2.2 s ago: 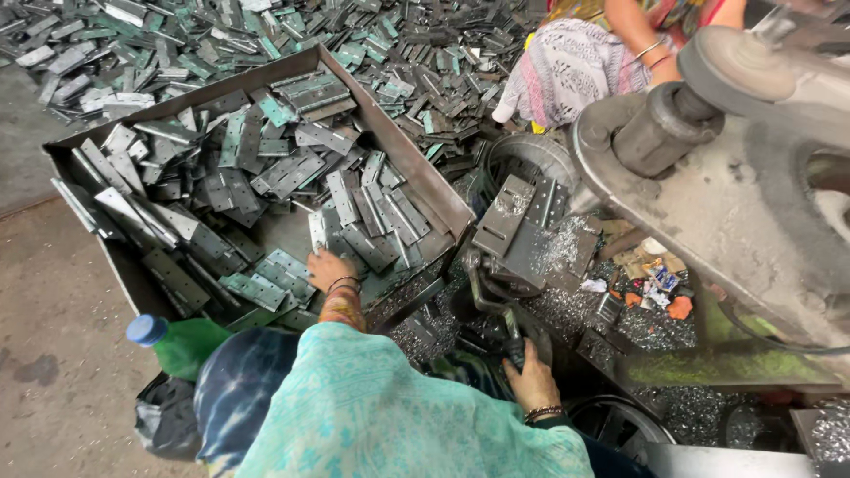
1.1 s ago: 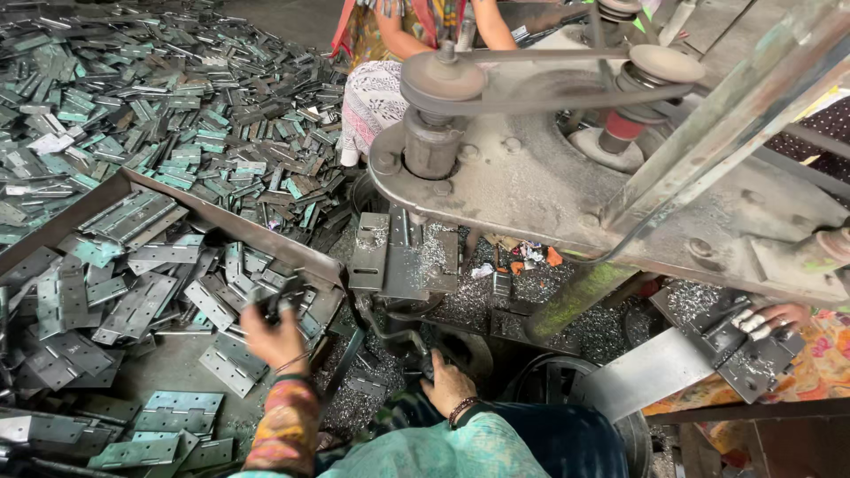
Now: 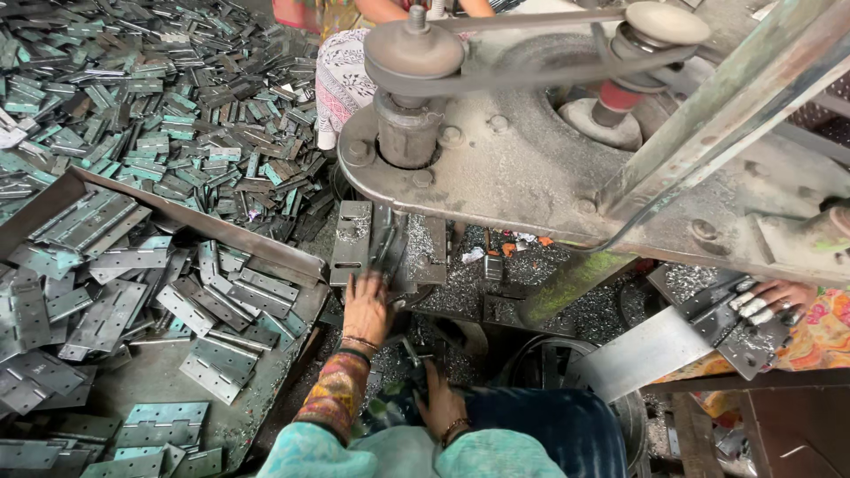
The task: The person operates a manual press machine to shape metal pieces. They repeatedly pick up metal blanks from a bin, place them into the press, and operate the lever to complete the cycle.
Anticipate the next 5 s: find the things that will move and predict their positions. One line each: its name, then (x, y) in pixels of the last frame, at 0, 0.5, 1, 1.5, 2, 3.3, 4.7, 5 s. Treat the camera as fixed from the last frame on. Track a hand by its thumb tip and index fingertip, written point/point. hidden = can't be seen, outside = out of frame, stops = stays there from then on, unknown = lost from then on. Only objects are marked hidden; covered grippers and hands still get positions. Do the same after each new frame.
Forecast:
grey steel hinge: (386, 248) (390, 258) (391, 248) (392, 245) (391, 247) (391, 242) (374, 289) (411, 273)
left hand: (388, 301)/(387, 278) (387, 299)/(383, 290) (384, 287)/(377, 285) (387, 278)/(383, 279) (381, 283)/(381, 279) (382, 255)/(381, 255) (363, 307)/(358, 298) (369, 280)/(367, 267)
right hand: (417, 395)/(431, 357) (416, 389)/(433, 356) (414, 382)/(429, 346) (414, 394)/(428, 358) (414, 395)/(432, 360) (412, 408)/(429, 371) (410, 343)/(427, 323) (438, 289)/(445, 279)

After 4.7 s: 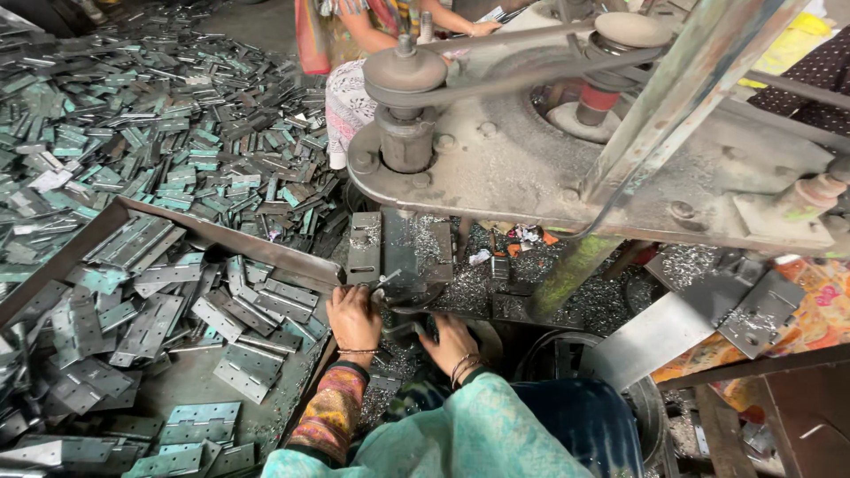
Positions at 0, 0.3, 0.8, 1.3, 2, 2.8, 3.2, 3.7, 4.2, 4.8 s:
bent metal press lever with black grip: (414, 325) (410, 329) (415, 332) (421, 336) (422, 345) (422, 350) (421, 338) (420, 350) (407, 336) (406, 335)
grey steel hinge: (382, 285) (417, 269) (396, 269) (399, 258) (397, 247) (400, 241) (398, 235) (397, 227) stops
teal-tinted steel hinge: (248, 372) (248, 372) (248, 372) (248, 372) (248, 372) (248, 372) (248, 372) (248, 372) (232, 370) (223, 379)
left hand: (373, 300)/(368, 293) (377, 276)/(375, 265) (395, 315)/(386, 290) (389, 302)/(392, 292) (389, 280)/(389, 273) (390, 267)/(391, 263) (391, 263)/(388, 260) (388, 276)/(382, 259) (263, 383)/(236, 387) (239, 373)/(207, 400)
right hand: (419, 332)/(434, 313) (442, 280)/(448, 270) (412, 310)/(399, 290) (434, 386)/(444, 345) (426, 378)/(438, 345) (426, 389)/(442, 356) (427, 381)/(443, 345) (420, 382)/(435, 345) (426, 374)/(434, 341) (422, 372)/(430, 341)

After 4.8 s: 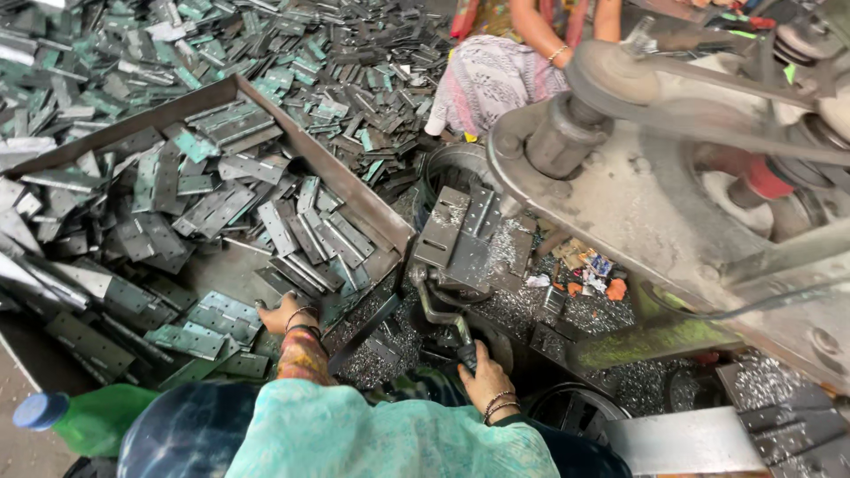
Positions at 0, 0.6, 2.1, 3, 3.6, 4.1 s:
teal-tinted steel hinge: (276, 288) (473, 251) (486, 229) (484, 225) (488, 222) (482, 233)
left hand: (288, 287)/(252, 300) (465, 309)/(466, 281) (463, 262)/(461, 257) (467, 247)/(464, 242) stops
right hand: (459, 365)/(477, 339) (458, 366)/(478, 339) (454, 378)/(479, 351) (457, 373)/(480, 347) (458, 375)/(481, 349) (454, 382)/(477, 356)

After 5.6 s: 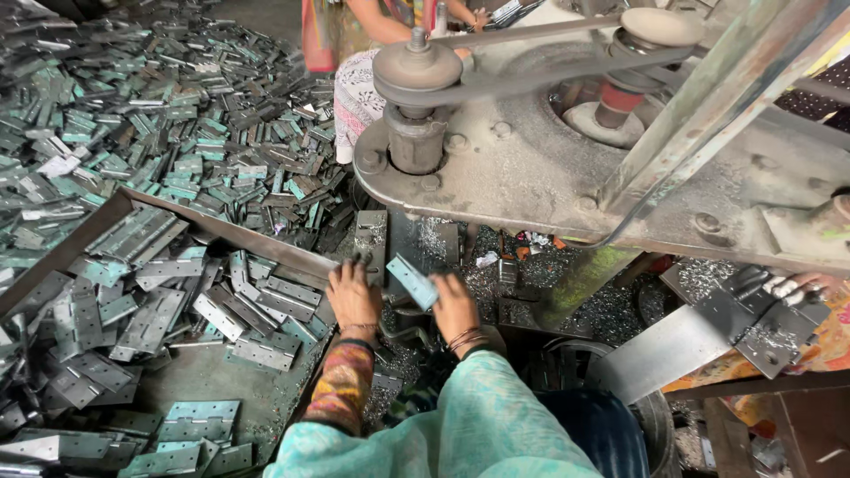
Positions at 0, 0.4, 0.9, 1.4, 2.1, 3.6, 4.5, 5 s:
bent metal press lever with black grip: (417, 333) (422, 344) (428, 356) (425, 363) (422, 346) (410, 335) (414, 334) (428, 341)
teal-tinted steel hinge: (413, 281) (404, 274) (409, 262) (406, 258) (404, 236) (405, 224) stops
dark steel hinge: hidden hidden hidden hidden hidden hidden (271, 323) (406, 272)
left hand: (377, 285)/(364, 264) (397, 313)/(396, 293) (391, 302)/(396, 280) (397, 295)/(395, 282) (404, 272)/(400, 263) (279, 347)/(254, 355) (297, 317)/(269, 318) (409, 310)/(410, 292)
right hand: (437, 303)/(435, 281) (421, 326)/(419, 297) (432, 394)/(447, 358) (431, 402)/(445, 370) (429, 388)/(444, 355) (428, 375)/(437, 342) stops

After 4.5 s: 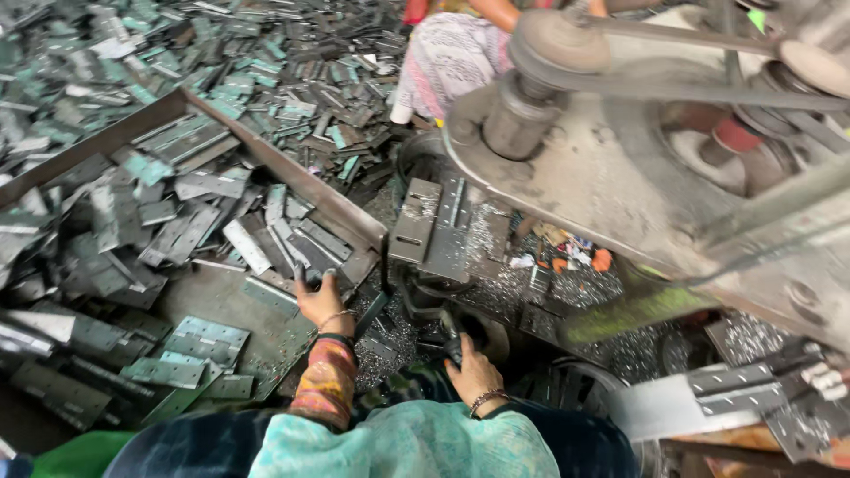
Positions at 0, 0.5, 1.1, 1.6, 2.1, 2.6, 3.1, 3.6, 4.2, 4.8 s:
bent metal press lever with black grip: (445, 319) (457, 329) (453, 331) (456, 333) (454, 323) (456, 331) (452, 342) (451, 343) (451, 328) (457, 335)
dark steel hinge: (305, 270) (456, 255) (460, 227) (461, 227) (457, 230) (464, 226) (461, 226) (458, 229) (460, 219) (452, 269)
left hand: (333, 271)/(305, 265) (446, 294)/(450, 275) (441, 272)/(449, 257) (430, 275)/(447, 258) (437, 268)/(436, 256) (445, 263)/(442, 253) (446, 249)/(448, 236) (444, 248)/(444, 236) (449, 243)/(446, 233) (425, 299)/(430, 285)

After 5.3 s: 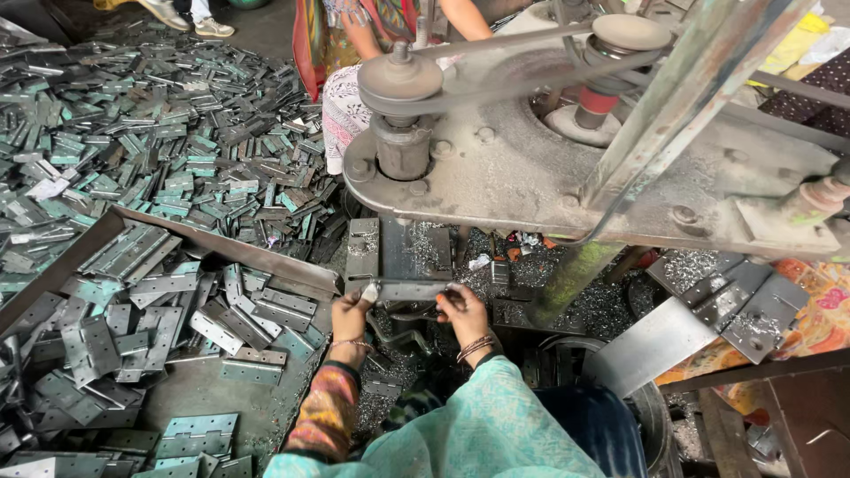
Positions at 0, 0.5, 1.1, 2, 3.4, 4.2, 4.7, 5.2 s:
bent metal press lever with black grip: (412, 336) (418, 348) (424, 362) (414, 349) (415, 339) (409, 337) (416, 335) (421, 340)
dark steel hinge: (409, 291) (402, 271) (402, 268) (395, 249) (398, 222) (398, 222) (398, 222) hidden
brownish-grey steel hinge: (252, 365) (252, 365) (252, 365) (252, 365) (252, 365) (239, 369) (295, 308) (399, 280)
left hand: (375, 289)/(376, 285) (393, 319)/(389, 300) (392, 304)/(391, 291) (391, 292)/(390, 285) (324, 303)/(311, 287) (250, 383)/(217, 386) (306, 332)/(273, 323) (394, 311)/(377, 294)
right hand: (439, 297)/(443, 285) (414, 323)/(406, 300) (424, 398)/(440, 363) (422, 390)/(436, 355) (430, 379)/(439, 346) (426, 376)/(433, 343) (426, 376)/(436, 344) (430, 384)/(438, 341)

